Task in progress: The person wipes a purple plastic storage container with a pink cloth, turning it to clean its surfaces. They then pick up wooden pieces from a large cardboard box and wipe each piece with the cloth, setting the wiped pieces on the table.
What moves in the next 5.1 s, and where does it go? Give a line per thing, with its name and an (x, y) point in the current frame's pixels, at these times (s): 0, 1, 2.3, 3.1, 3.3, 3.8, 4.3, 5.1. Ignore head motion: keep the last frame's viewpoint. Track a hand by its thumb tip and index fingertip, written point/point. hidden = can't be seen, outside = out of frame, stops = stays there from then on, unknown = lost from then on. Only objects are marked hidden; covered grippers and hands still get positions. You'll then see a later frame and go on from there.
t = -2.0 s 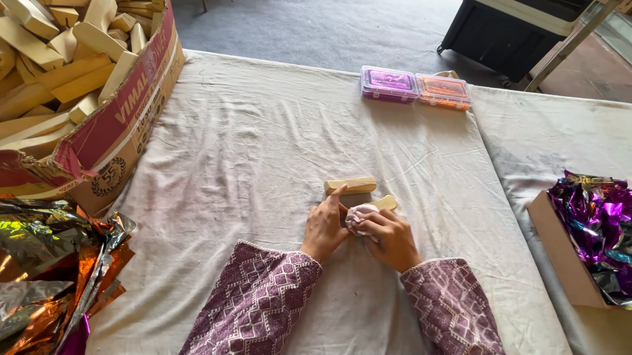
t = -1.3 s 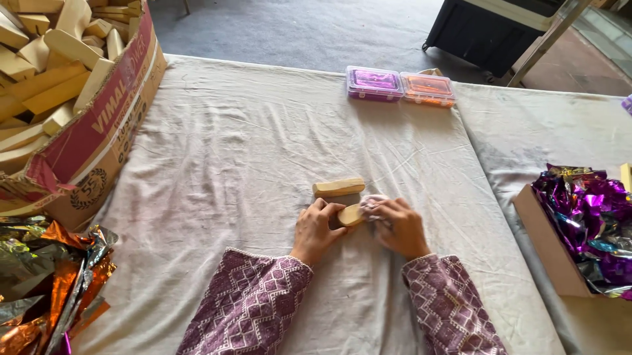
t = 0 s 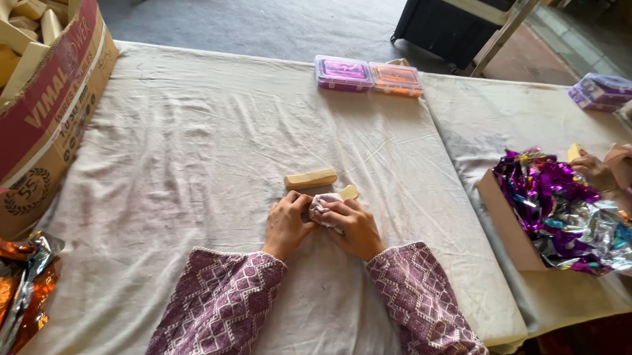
pale pink cloth: (325, 208) (325, 208) (346, 193) (345, 189) (322, 201) (336, 193) (341, 193) (320, 202)
left hand: (319, 220)/(312, 201) (318, 221)/(312, 202) (322, 221)/(313, 199) (312, 208)/(311, 187) (313, 211)/(304, 177) (315, 211)/(305, 176) (313, 212)/(301, 175) (312, 212)/(306, 177)
right hand: (331, 223)/(321, 212) (330, 225)/(321, 211) (348, 208)/(338, 188) (348, 204)/(339, 190) (325, 223)/(311, 206) (338, 215)/(324, 194) (338, 215)/(326, 195) (329, 224)/(312, 208)

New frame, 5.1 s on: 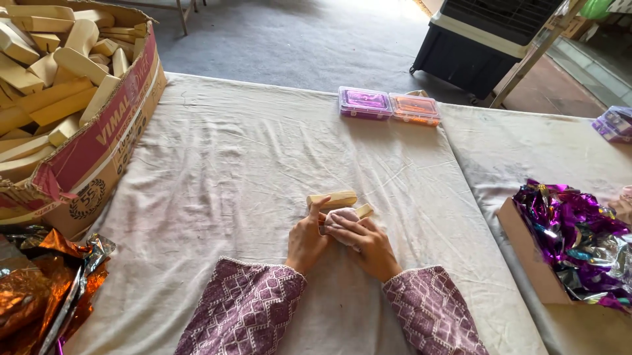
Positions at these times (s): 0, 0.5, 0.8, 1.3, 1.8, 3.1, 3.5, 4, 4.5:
pale pink cloth: (341, 219) (343, 219) (366, 209) (352, 214) (342, 220) (349, 215) (369, 206) (346, 217) (367, 204)
left hand: (333, 228)/(327, 195) (336, 229)/(329, 197) (337, 230)/(329, 197) (337, 229)/(330, 201) (330, 229)/(332, 204) (337, 230)/(333, 201) (338, 229)/(334, 202) (336, 229)/(334, 201) (341, 225)/(332, 213)
right hand: (349, 240)/(333, 224) (350, 236)/(336, 219) (365, 231)/(351, 214) (354, 236)/(340, 221) (348, 241)/(332, 225) (352, 236)/(338, 218) (369, 228)/(355, 209) (354, 239)/(337, 220) (370, 222)/(359, 204)

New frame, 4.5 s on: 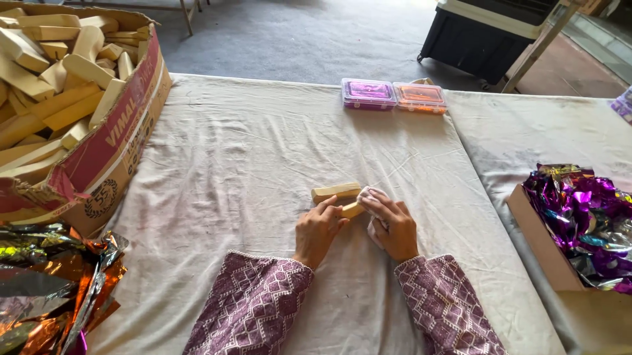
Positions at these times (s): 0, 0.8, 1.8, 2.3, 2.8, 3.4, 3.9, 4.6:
pale pink cloth: (371, 198) (367, 204) (354, 211) (359, 206) (360, 206) (357, 209) (350, 211) (375, 201)
right hand: (374, 216)/(363, 198) (368, 220)/(351, 206) (358, 229)/(346, 215) (365, 223)/(352, 207) (366, 218)/(353, 205) (363, 227)/(347, 213) (357, 228)/(342, 212) (370, 220)/(359, 205)

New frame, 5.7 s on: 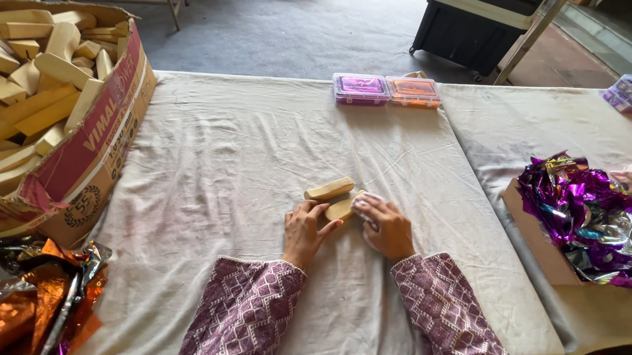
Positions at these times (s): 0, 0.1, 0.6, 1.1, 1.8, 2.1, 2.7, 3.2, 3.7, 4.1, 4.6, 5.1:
light wooden piece: (347, 206) (349, 205) (353, 206) (347, 208) (348, 210) (347, 211) (360, 198) (360, 204) (349, 217) (342, 211) (351, 208) (351, 209)
pale pink cloth: (366, 203) (353, 211) (345, 208) (352, 205) (373, 222) (371, 221) (371, 228) (377, 233) (377, 205) (360, 208) (342, 215) (337, 214)
left hand: (341, 224)/(325, 206) (339, 223)/(325, 203) (333, 223)/(330, 201) (336, 223)/(329, 194) (337, 224)/(334, 209) (336, 224)/(332, 210) (358, 226)/(348, 199) (347, 225)/(334, 190) (340, 224)/(335, 210) (344, 232)/(323, 181) (339, 228)/(324, 181) (337, 231)/(325, 183)
right hand: (367, 222)/(358, 205) (356, 227)/(344, 211) (351, 221)/(339, 208) (356, 222)/(344, 206) (373, 208)/(371, 190) (374, 208)/(371, 192) (374, 202)/(371, 185) (372, 207)/(368, 190) (368, 202)/(368, 189) (357, 216)/(354, 197) (349, 226)/(339, 209) (346, 225)/(334, 211)

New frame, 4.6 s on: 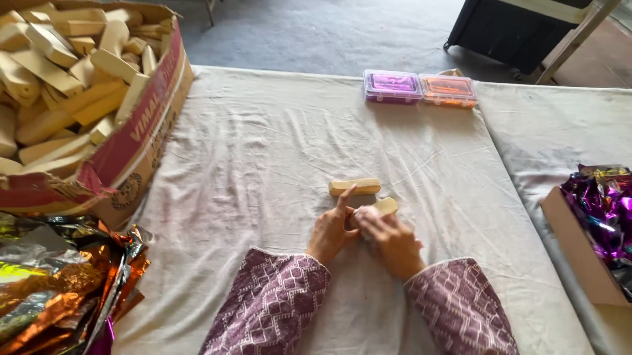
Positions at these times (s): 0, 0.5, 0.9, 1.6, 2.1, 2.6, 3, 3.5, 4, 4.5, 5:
pale pink cloth: (366, 217) (362, 216) (366, 217) (392, 205) (389, 203) (394, 209) (394, 201) (381, 205) (378, 209) (392, 205) (391, 201)
left hand: (363, 230)/(351, 182) (360, 232)/(351, 184) (362, 229)/(357, 189) (366, 231)/(358, 194) (367, 232)/(359, 196) (368, 232)/(356, 208) (365, 224)/(351, 206) (353, 225)/(352, 191) (361, 224)/(355, 194) (364, 224)/(359, 198) (361, 226)/(354, 187)
right hand: (373, 229)/(364, 211) (370, 228)/(359, 212) (373, 230)/(361, 212) (391, 216)/(381, 201) (395, 216)/(383, 196) (391, 218)/(386, 210) (398, 214)/(385, 196) (375, 221)/(365, 208) (380, 228)/(365, 209) (394, 217)/(396, 195) (394, 223)/(376, 201)

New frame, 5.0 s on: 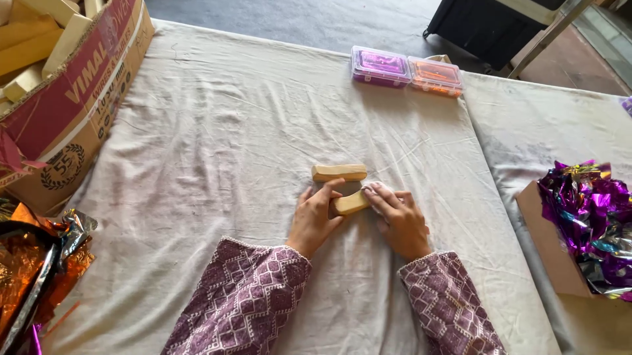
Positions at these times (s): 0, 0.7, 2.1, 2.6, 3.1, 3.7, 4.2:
light wooden piece: (354, 202) (362, 196) (366, 201) (375, 192) (357, 196) (363, 203) (362, 204)
pale pink cloth: (376, 193) (392, 192) (386, 211) (385, 223) (386, 226) (354, 214) (349, 223)
left hand: (343, 217)/(339, 176) (352, 213)/(342, 195) (354, 214)/(350, 199) (369, 229)/(370, 205) (355, 214)/(352, 177) (346, 221)/(338, 180) (344, 222)/(340, 179)
right hand: (377, 216)/(361, 192) (391, 204)/(384, 180) (389, 203)/(385, 182) (388, 199)/(387, 175) (383, 204)/(377, 191) (362, 226)/(357, 201) (358, 238)/(340, 215)

